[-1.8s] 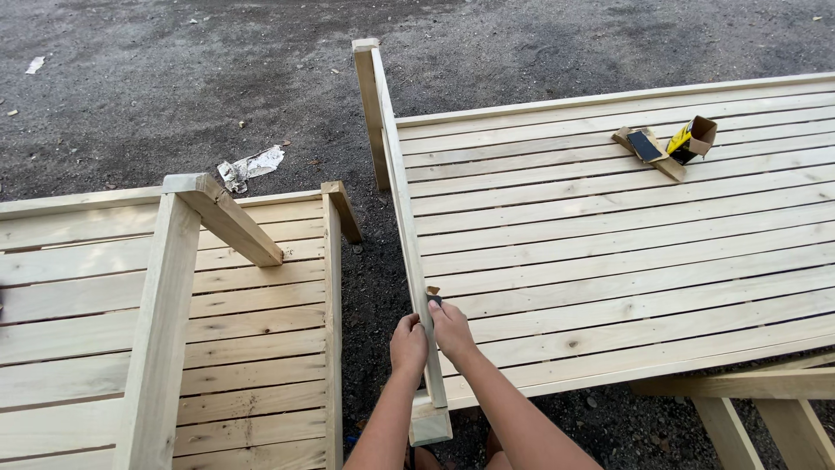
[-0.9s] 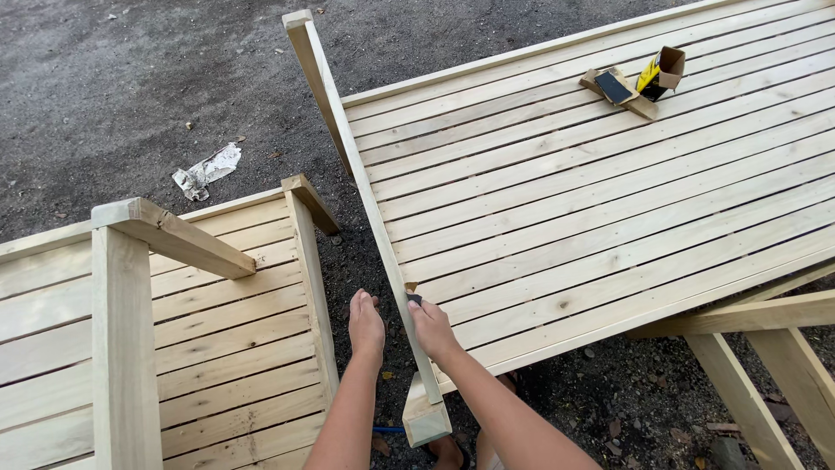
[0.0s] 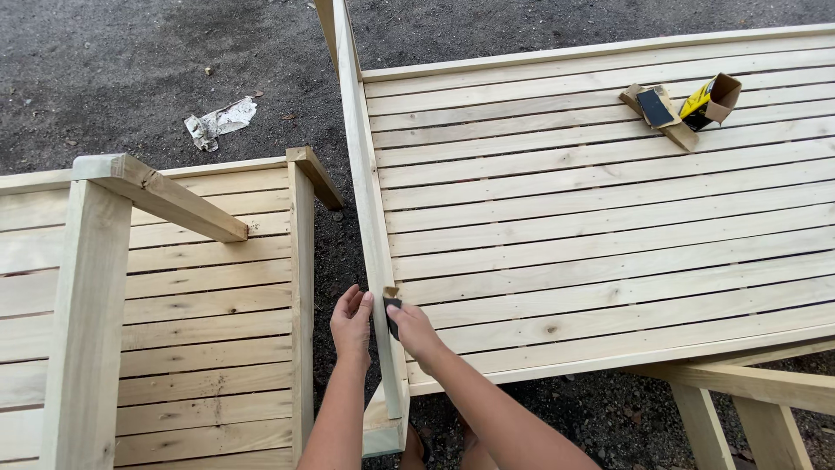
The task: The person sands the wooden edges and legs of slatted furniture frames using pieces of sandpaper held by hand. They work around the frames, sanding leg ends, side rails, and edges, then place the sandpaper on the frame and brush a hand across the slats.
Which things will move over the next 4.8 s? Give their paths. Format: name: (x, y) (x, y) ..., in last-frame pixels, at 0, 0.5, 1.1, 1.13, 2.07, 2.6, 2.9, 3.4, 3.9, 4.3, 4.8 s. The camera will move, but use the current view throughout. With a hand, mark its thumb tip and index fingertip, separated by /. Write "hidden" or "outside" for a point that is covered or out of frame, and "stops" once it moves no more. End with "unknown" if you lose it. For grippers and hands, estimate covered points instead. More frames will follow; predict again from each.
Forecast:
small black sandpaper piece with tan backing: (391, 305) (388, 287) (394, 326) (396, 342) (371, 202) (370, 188) (394, 323) (383, 263) (373, 225) (366, 143) (364, 137)
left hand: (369, 291)/(357, 283) (356, 270)/(346, 259) (352, 227)/(349, 228) (352, 223)/(350, 226) (348, 222)/(357, 240) (351, 222)/(356, 238) (352, 224)/(356, 239) (351, 229)/(359, 245) (353, 225)/(363, 244) (354, 219)/(359, 233) (355, 216)/(359, 230)
right hand: (392, 318)/(380, 327) (388, 309)/(391, 285) (391, 333)/(384, 320) (392, 338)/(385, 326) (374, 215)/(359, 222) (367, 186)/(357, 203) (392, 316)/(380, 307) (380, 260)/(370, 243) (372, 226)/(363, 205) (358, 186)/(354, 159) (357, 176)/(350, 150)

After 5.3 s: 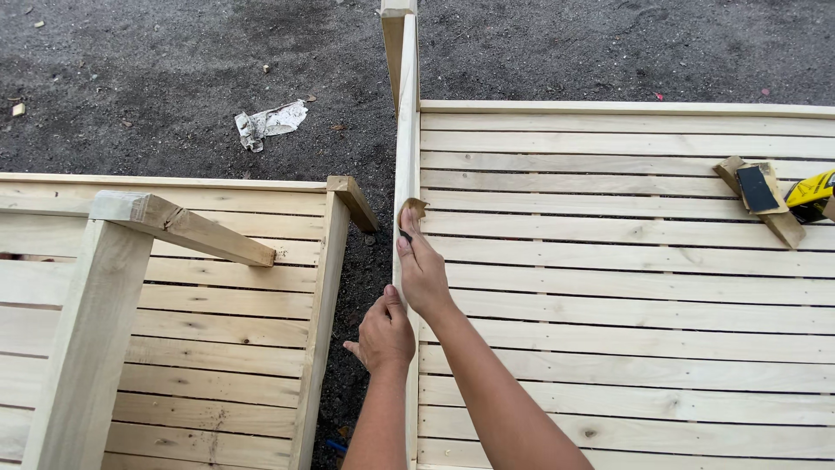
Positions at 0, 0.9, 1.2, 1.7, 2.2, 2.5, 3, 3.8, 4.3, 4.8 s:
small black sandpaper piece with tan backing: (412, 215) (414, 224) (420, 241) (436, 299) (385, 271) (438, 302) (434, 306) (427, 251) (429, 243) (427, 254)
left hand: (391, 284)/(390, 291) (387, 290)/(389, 299) (391, 285)/(402, 293) (401, 323)/(384, 287) (385, 287)/(385, 270) (439, 315)/(461, 314) (430, 312)/(435, 286) (425, 254)/(438, 256) (427, 253)/(438, 262) (426, 261)/(432, 266)
right hand: (403, 239)/(405, 212) (409, 231)/(409, 212) (406, 285)/(410, 253) (418, 344)/(411, 311) (460, 234)/(460, 227) (450, 240)/(442, 247) (453, 252)/(447, 258) (445, 259)/(447, 266) stops

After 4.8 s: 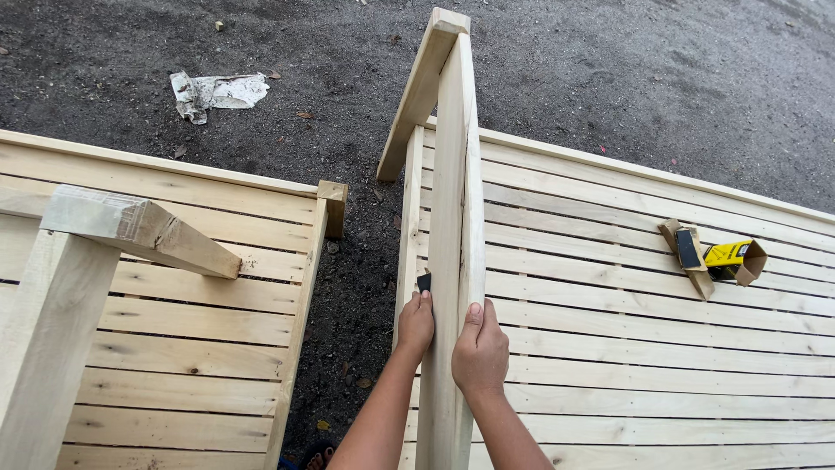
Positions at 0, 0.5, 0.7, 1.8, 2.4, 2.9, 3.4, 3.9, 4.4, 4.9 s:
small black sandpaper piece with tan backing: (424, 281) (423, 314) (422, 293) (436, 322) (452, 371) (451, 330) (438, 299) (435, 309) (437, 289) (430, 291)
left hand: (425, 289)/(424, 293) (426, 310)/(419, 306) (425, 297)/(417, 298) (436, 340)/(441, 330) (455, 382)/(456, 350) (449, 346)/(451, 322) (437, 315)/(441, 309) (436, 326)/(446, 322) (437, 304)/(451, 305) (430, 302)/(436, 298)

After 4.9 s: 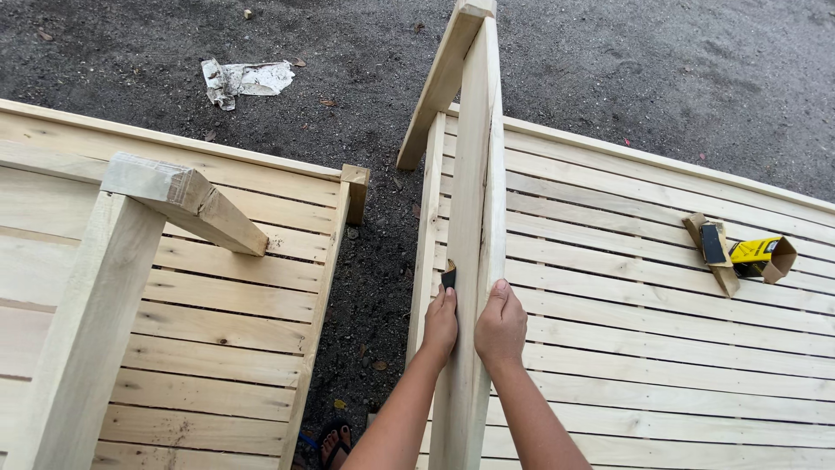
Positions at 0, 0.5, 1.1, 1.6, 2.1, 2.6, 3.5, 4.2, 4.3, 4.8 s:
small black sandpaper piece with tan backing: (449, 277) (444, 302) (466, 285) (460, 307) (453, 331) (433, 401) (411, 320) (424, 338) (426, 331) (433, 327)
left hand: (448, 287)/(454, 285) (446, 309)/(459, 310) (462, 308)/(459, 287) (457, 325)/(452, 306) (452, 351)/(448, 329) (436, 402)/(448, 417) (412, 322)/(409, 313) (424, 335)/(426, 330) (426, 341)/(433, 352) (433, 339)/(442, 332)
right hand: (502, 281)/(484, 297) (506, 279)/(490, 299) (508, 276)/(491, 295) (510, 278)/(492, 290) (507, 264)/(490, 284) (514, 263)/(494, 280) (444, 319)/(452, 307) (445, 337)/(453, 322) (445, 336)/(453, 321) (453, 336)/(452, 323)

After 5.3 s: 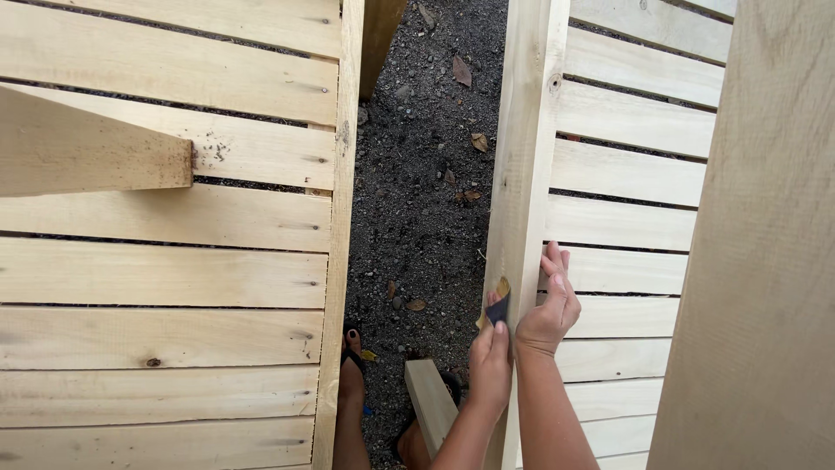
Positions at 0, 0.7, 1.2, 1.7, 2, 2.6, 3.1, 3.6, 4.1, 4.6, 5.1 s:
small black sandpaper piece with tan backing: (497, 307) (502, 283) (527, 278) outside (703, 442) (577, 358) (572, 331) (604, 291) (618, 303) (691, 339) (633, 302)
left hand: (499, 319)/(500, 296) (502, 296)/(521, 300) (494, 276)/(519, 262) (793, 331)/(716, 243) (671, 203)/(600, 163) (652, 285)/(576, 272) (679, 294)/(604, 301) (652, 285)/(583, 276) (680, 115)/(597, 136) (643, 134)/(592, 168) (677, 124)/(607, 145)
right hand: (559, 278)/(536, 256) (548, 256)/(536, 237) (556, 321)/(585, 244) outside (741, 465)/(682, 373) (593, 365)/(550, 323) (589, 330)/(548, 304) (620, 306)/(563, 282) (645, 333)/(592, 273) (726, 357)/(662, 280) (665, 314)/(611, 254)

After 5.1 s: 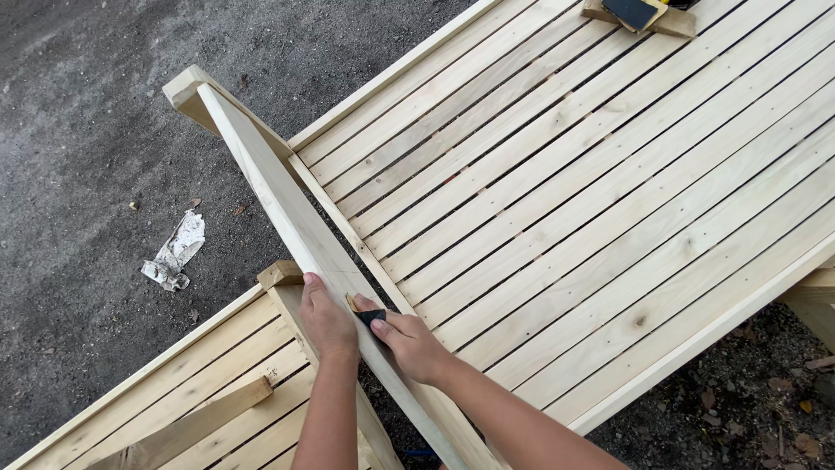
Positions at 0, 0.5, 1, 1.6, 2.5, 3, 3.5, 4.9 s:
small black sandpaper piece with tan backing: (369, 316) (371, 309) (378, 299) (391, 342) (381, 296) (364, 276) (368, 277) (385, 313)
right hand: (371, 316)/(356, 304) (375, 316)/(357, 295) (387, 313)/(375, 297) (386, 332)/(369, 336) (379, 297)/(369, 307) (359, 272)/(352, 280) (362, 276)/(360, 279) (385, 321)/(370, 305)

